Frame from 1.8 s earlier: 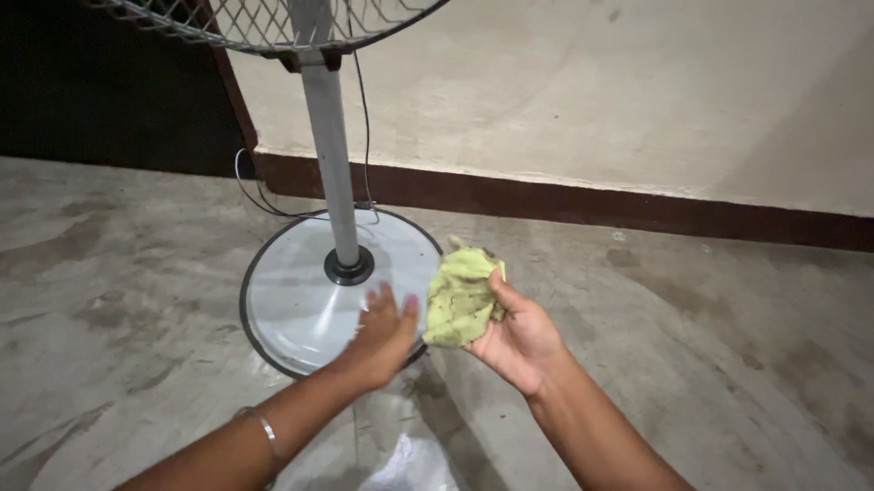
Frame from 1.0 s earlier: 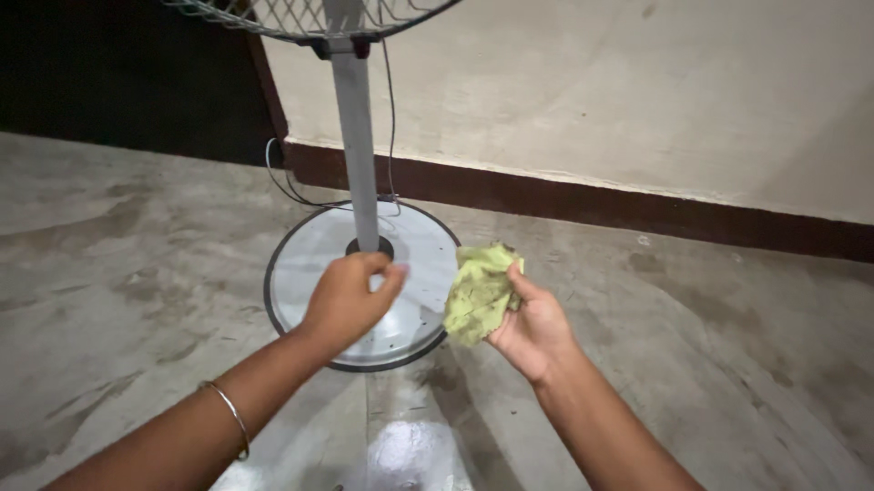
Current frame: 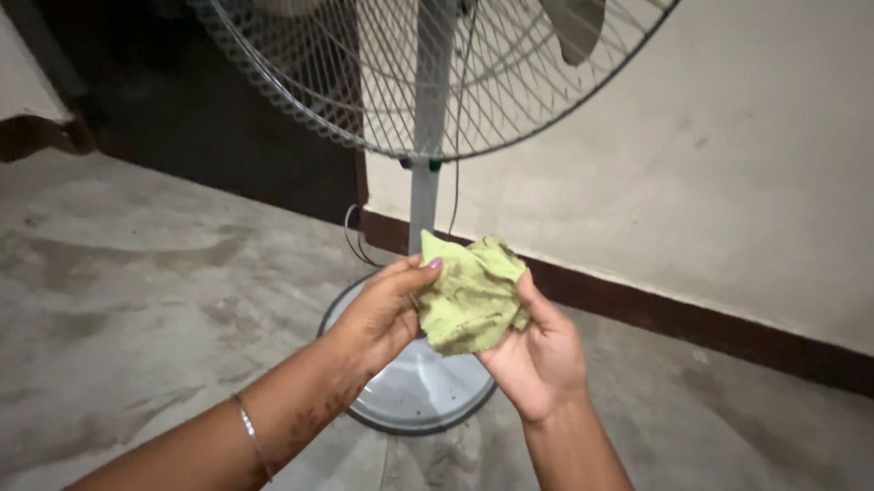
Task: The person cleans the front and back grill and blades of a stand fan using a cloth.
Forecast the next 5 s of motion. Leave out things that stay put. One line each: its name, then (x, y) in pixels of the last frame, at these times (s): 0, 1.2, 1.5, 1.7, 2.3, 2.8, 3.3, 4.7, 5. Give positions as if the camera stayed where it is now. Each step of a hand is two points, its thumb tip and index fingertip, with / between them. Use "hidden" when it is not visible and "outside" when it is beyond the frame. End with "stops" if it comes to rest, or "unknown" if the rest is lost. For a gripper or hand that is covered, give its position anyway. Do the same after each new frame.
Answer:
light green cloth: (471, 293) (500, 159) (571, 82) (634, 19) outside outside (559, 6) outside outside
left hand: (437, 263)/(449, 260) (402, 111)/(414, 105) (399, 74)/(413, 51) (415, 64)/(428, 36) outside outside outside outside outside
right hand: (527, 273)/(485, 252) (558, 130)/(531, 92) (618, 47)/(596, 8) (630, 7)/outside outside outside (470, 55)/outside outside outside

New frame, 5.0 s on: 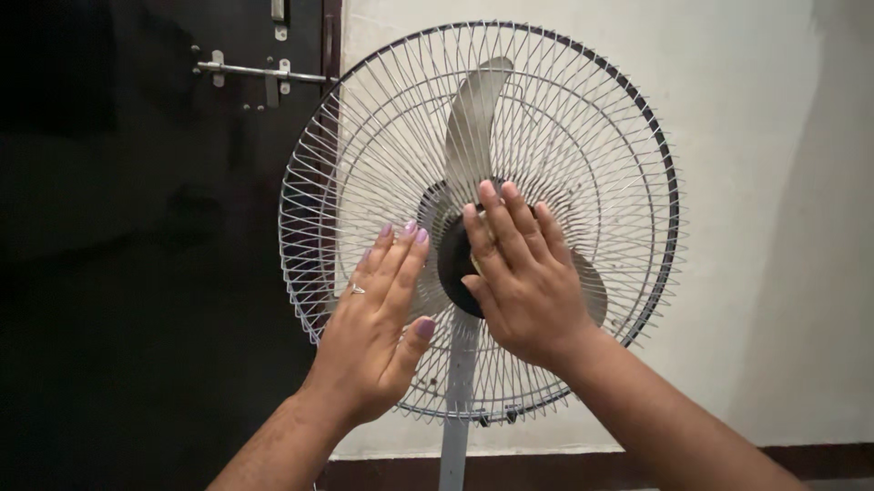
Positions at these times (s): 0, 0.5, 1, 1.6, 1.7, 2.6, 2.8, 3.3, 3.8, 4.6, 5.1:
light green cloth: (500, 251) (468, 295) (419, 284) (417, 303) (425, 301) (440, 301) (400, 348) (421, 336) (443, 316) (432, 337) (425, 340)
left hand: (431, 315)/(417, 242) (408, 337)/(394, 262) (383, 380)/(357, 315) (370, 391)/(368, 316) (370, 392)/(366, 318) (366, 399)/(363, 323) (366, 397)/(356, 317) (363, 404)/(359, 321) (363, 406)/(359, 322) stops
right hand: (471, 275)/(475, 207) (491, 335)/(460, 308) (440, 310)/(412, 286) (432, 337)/(411, 314) (433, 323)/(418, 304) (442, 337)/(430, 317) (412, 384)/(394, 366) (434, 348)/(417, 320) (448, 335)/(431, 305) (447, 361)/(422, 339) (430, 379)/(406, 346)

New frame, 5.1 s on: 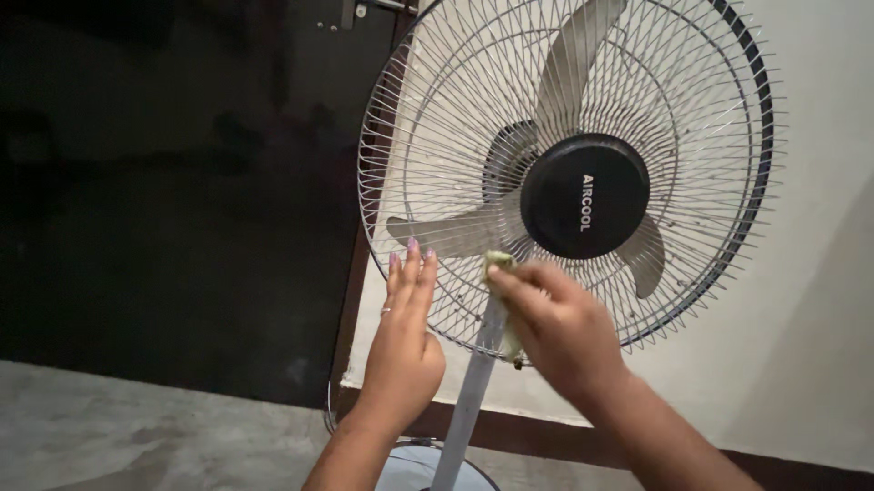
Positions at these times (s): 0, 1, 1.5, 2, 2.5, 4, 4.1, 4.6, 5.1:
light green cloth: (503, 277) (466, 333) (460, 228) (435, 228) (411, 227) hidden (467, 198) (403, 218) (432, 224)
left hand: (420, 336)/(430, 254) (422, 333)/(431, 255) (396, 317)/(382, 243) (390, 318)/(380, 243) (394, 323)/(374, 246) (389, 316)/(372, 251) stops
right hand: (501, 315)/(483, 279) (470, 359)/(449, 332) (466, 244)/(442, 225) (481, 234)/(451, 221) (418, 275)/(383, 249) (508, 234)/(456, 218) (502, 233)/(459, 212) (444, 254)/(409, 241) (448, 262)/(424, 252)

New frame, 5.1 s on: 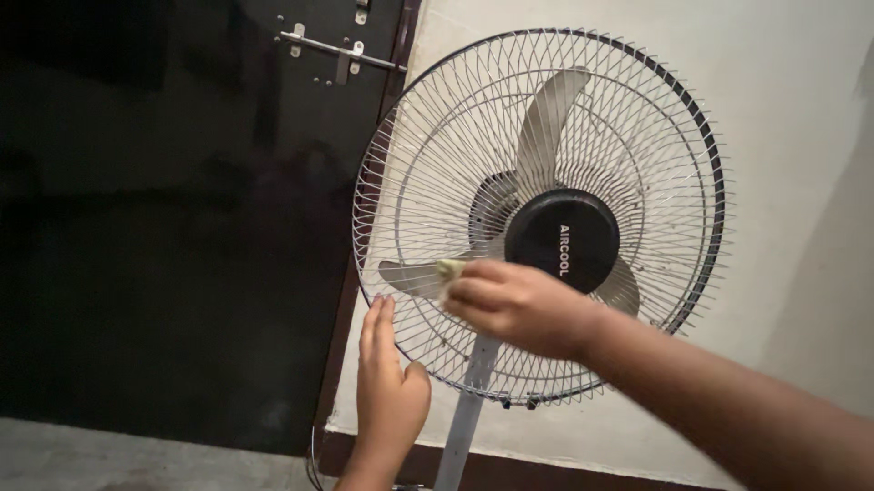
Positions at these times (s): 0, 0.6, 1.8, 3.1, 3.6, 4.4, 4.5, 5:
light green cloth: (451, 276) (507, 269) (496, 262) (431, 217) (390, 196) (373, 156) (362, 146) (397, 185)
left hand: (409, 363)/(387, 299) (409, 364)/(393, 298) (410, 362)/(390, 300) (417, 370)/(382, 298) (416, 357)/(374, 293) (416, 287)/(377, 245) (417, 278)/(374, 244) (409, 288)/(365, 250)
right hand: (465, 312)/(443, 302) (533, 308)/(499, 291) (508, 305)/(483, 289) (461, 280)/(416, 250) (442, 247)/(379, 227) (440, 203)/(369, 194) (429, 192)/(363, 186) (498, 214)/(433, 222)

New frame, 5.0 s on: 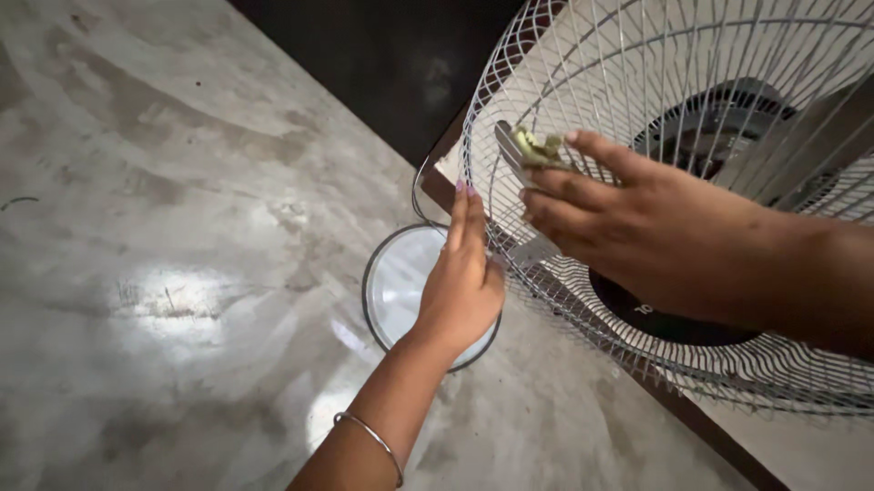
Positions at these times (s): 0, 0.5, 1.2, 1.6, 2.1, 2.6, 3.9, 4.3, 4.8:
light green cloth: (539, 153) (521, 141) (530, 133) (558, 149) (563, 181) (536, 140) (512, 94) (502, 90) (518, 75)
left hand: (490, 264)/(472, 193) (493, 247)/(475, 196) (526, 204)/(515, 184) (544, 168)/(531, 164) (541, 150)/(530, 148) (559, 176)/(550, 154) (516, 92)/(508, 70) (528, 131)/(536, 113) (550, 124)/(547, 96)
right hand: (623, 271)/(550, 225) (592, 246)/(520, 200) (569, 236)/(534, 194) (582, 272)/(578, 249) (588, 245)/(595, 202) (643, 225)/(609, 177) (585, 222)/(561, 206) (580, 223)/(560, 209) (584, 227)/(561, 214)

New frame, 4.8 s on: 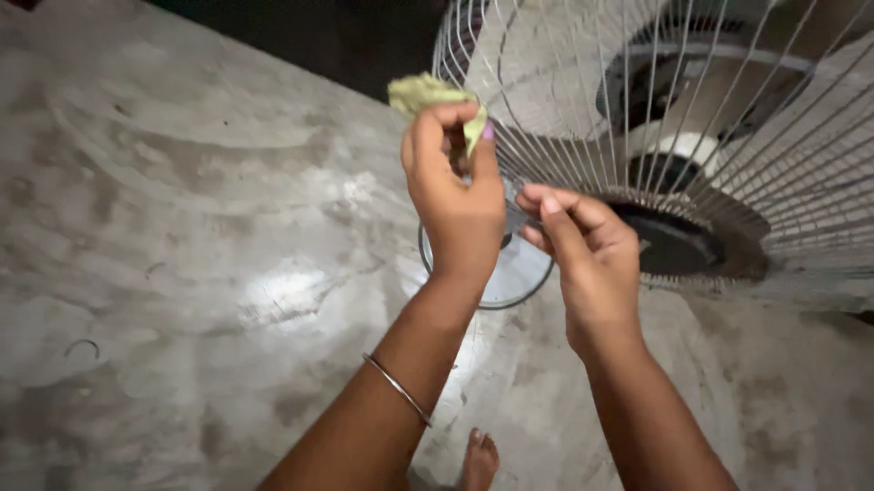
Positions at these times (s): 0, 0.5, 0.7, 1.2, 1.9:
light green cloth: (440, 104) (471, 118) (469, 103) (505, 129) (548, 173)
left hand: (486, 131)/(472, 111) (501, 147)/(492, 120) (500, 151)/(501, 112) (493, 160)/(534, 121) (548, 155)/(577, 145)
right hand: (552, 204)/(533, 194) (536, 172)/(522, 146) (526, 150)/(512, 128) (534, 165)/(545, 156) (559, 213)/(575, 212)

